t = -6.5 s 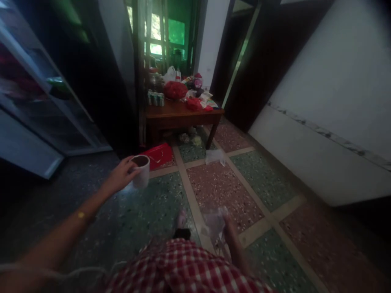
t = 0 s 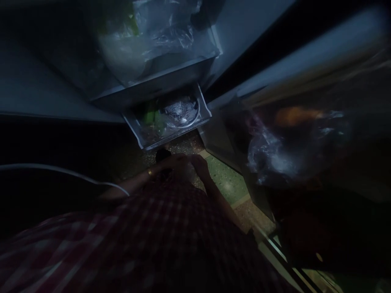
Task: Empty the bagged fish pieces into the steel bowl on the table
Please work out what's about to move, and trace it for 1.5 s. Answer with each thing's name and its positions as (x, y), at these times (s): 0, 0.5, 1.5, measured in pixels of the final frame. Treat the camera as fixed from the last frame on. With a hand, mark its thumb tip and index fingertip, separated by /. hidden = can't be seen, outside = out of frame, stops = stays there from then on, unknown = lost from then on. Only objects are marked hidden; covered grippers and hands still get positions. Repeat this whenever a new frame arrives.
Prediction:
left hand: (186, 161)/(186, 157) (165, 127)/(165, 121) (153, 134)/(153, 132)
right hand: (190, 157)/(189, 159) (190, 159)/(188, 161) (193, 158)/(195, 165)

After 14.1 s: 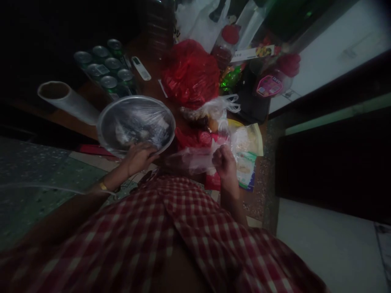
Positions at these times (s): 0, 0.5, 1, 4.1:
clear plastic bag: (191, 160) (177, 166) (153, 167) (183, 150)
clear cling film cover: (137, 124) (139, 125) (137, 125) (167, 106)
left hand: (157, 156)/(155, 154) (112, 140)/(107, 149) (112, 149)/(112, 159) (179, 86)/(176, 80)
right hand: (223, 146)/(225, 155) (183, 162)/(183, 160) (157, 153)/(163, 163) (192, 146)/(192, 138)

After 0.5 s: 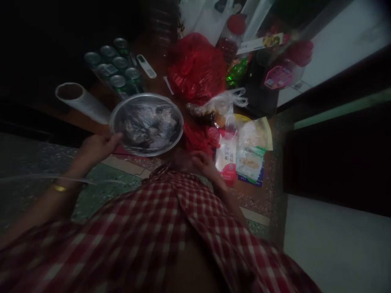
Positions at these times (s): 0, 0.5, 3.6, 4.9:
clear plastic bag: (185, 162) (162, 163) (192, 146) (202, 116)
clear cling film cover: (147, 123) (146, 122) (174, 103) hidden
left hand: (123, 137)/(118, 147) (123, 147)/(123, 156) (185, 82)/(182, 76) (190, 89)/(193, 99)
right hand: (191, 157)/(191, 156) (165, 150)/(171, 159) (201, 141)/(200, 134) (228, 119)/(231, 121)

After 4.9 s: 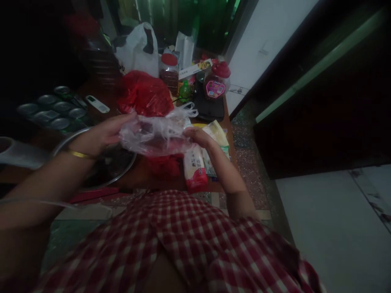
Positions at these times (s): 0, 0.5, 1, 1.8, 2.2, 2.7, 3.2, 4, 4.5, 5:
clear plastic bag: (156, 135) (156, 120) (154, 115) (162, 162) (169, 160) (164, 153) (160, 148) (126, 152) (126, 144) (127, 143)
right hand: (182, 131)/(184, 132) (181, 114)/(181, 109) (187, 104)/(182, 105) (196, 144)/(204, 150) (197, 145)/(199, 145) unknown

